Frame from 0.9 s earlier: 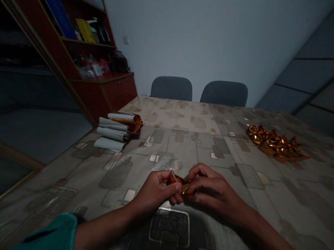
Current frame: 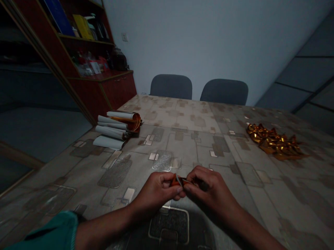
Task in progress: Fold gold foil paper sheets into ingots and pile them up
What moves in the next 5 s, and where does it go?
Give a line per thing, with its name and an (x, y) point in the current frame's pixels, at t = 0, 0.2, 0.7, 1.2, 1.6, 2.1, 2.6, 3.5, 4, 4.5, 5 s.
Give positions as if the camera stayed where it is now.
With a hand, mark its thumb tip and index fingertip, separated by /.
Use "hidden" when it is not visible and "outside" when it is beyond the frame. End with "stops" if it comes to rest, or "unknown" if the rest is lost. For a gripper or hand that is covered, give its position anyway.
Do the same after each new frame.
left hand: (185, 189)/(185, 189) (185, 186)/(183, 188) (186, 190)/(185, 190) (187, 188)/(186, 189) (187, 192)/(187, 191) (186, 189)/(186, 189) (187, 191)/(187, 191) (186, 192)/(186, 193) (187, 189)/(185, 191) (186, 187)/(184, 187) (187, 188)/(176, 183)
right hand: (185, 184)/(189, 190) (184, 185)/(188, 194) (185, 185)/(189, 189) (182, 190)/(186, 193) (185, 189)/(187, 197) (187, 192)/(187, 196) (190, 195)/(188, 197) (181, 190)/(183, 197) (183, 186)/(183, 193) (184, 186)/(184, 184) (183, 188)/(184, 188)

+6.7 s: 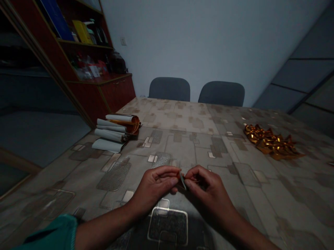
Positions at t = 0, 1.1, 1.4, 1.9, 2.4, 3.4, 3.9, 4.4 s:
folded gold foil paper ingot: (183, 181) (182, 175) (181, 176) (182, 176) (183, 187) (186, 195) (186, 201) (183, 213)
left hand: (180, 178)/(180, 173) (182, 180)/(181, 179) (180, 178)/(178, 175) (181, 179)/(179, 178) (179, 186)/(180, 185) unknown
right hand: (186, 180)/(186, 184) (184, 184)/(187, 183) (184, 188)/(187, 184) (185, 185)/(189, 186) (189, 179)/(184, 192) (187, 189)/(180, 196) (188, 195)/(187, 204) (184, 207)/(181, 193)

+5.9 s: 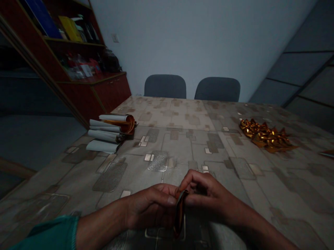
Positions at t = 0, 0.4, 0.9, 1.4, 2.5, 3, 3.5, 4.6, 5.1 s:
folded gold foil paper ingot: (180, 212) (181, 217) (180, 207) (181, 206) (182, 200) (180, 197) (180, 195) stops
left hand: (177, 204)/(185, 205) (181, 206)/(187, 214) (179, 197)/(180, 199) (178, 198)/(182, 200) (178, 193)/(182, 197) (180, 194)/(180, 194) (182, 192)/(178, 191) (181, 188)/(178, 191) (178, 184)/(180, 188)
right hand: (183, 205)/(182, 198) (182, 217)/(183, 202) (184, 183)/(186, 201) (183, 187)/(185, 203) (184, 188)/(187, 199) (182, 185)/(183, 196) (181, 182)/(184, 196) (181, 182)/(189, 198) (183, 180)/(189, 196)

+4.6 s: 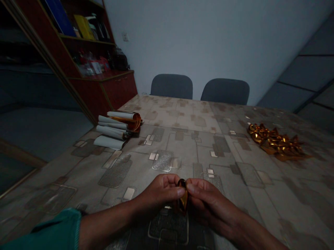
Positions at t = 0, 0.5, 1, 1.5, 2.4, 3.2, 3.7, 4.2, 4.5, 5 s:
folded gold foil paper ingot: (183, 197) (185, 195) (183, 196) (183, 196) (183, 194) (181, 197) (184, 190) (185, 192) (181, 194) (186, 185)
left hand: (186, 190)/(182, 193) (183, 186)/(184, 190) (186, 191)/(184, 193) (186, 190)/(183, 193) (185, 185)/(188, 191) (186, 197)/(182, 194) (183, 187)/(189, 194) (183, 189)/(193, 194) (186, 192)/(193, 198) (183, 186)/(193, 186)
right hand: (186, 184)/(194, 201) (188, 182)/(194, 199) (186, 184)/(191, 199) (186, 184)/(185, 197) (187, 183)/(189, 196) (186, 189)/(185, 196) (189, 184)/(191, 199) (188, 182)/(184, 195) (187, 185)/(186, 197) (191, 180)/(190, 191)

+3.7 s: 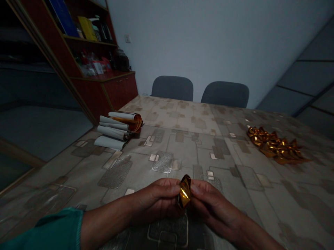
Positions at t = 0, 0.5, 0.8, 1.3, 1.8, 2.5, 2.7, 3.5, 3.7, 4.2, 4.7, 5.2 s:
folded gold foil paper ingot: (184, 192) (185, 194) (181, 196) (186, 187) (180, 194) (186, 187) (185, 186) (183, 179) (183, 180) (186, 190) stops
left hand: (183, 189)/(189, 196) (183, 191)/(192, 196) (186, 194)/(193, 201) (183, 187)/(193, 188) (187, 194)/(192, 198) (183, 186)/(189, 183) (183, 192)/(188, 168) (185, 186)/(177, 173) (186, 190)/(176, 175) (184, 186)/(182, 180) (181, 186)/(182, 174) (183, 184)/(181, 179)
right hand: (189, 185)/(191, 201) (188, 184)/(184, 196) (187, 187)/(186, 199) (191, 182)/(189, 193) (187, 187)/(187, 199) (191, 181)/(190, 190) (191, 179)/(195, 193) (196, 173)/(188, 175) (188, 189)/(188, 174) (188, 190)/(185, 186) (193, 180)/(187, 182) (190, 186)/(189, 195)

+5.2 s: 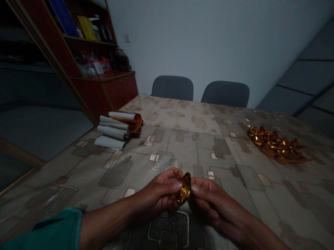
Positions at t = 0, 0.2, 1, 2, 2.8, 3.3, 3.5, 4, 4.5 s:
folded gold foil paper ingot: (185, 189) (185, 191) (186, 191) (186, 191) (188, 182) (187, 180) (186, 181) (189, 179) (188, 175)
left hand: (183, 184)/(181, 179) (185, 185)/(181, 183) (184, 182)/(182, 182) (185, 189)/(183, 187) (184, 184)/(189, 179) (185, 187)/(190, 182) (187, 189)/(192, 183) (185, 181)/(189, 183) (187, 182)/(190, 189)
right hand: (190, 186)/(189, 195) (189, 188)/(188, 198) (189, 188)/(185, 198) (189, 186)/(186, 194) (195, 185)/(192, 188) (193, 187)/(189, 189) (192, 189)/(190, 191) (191, 186)/(191, 188) (195, 183)/(194, 187)

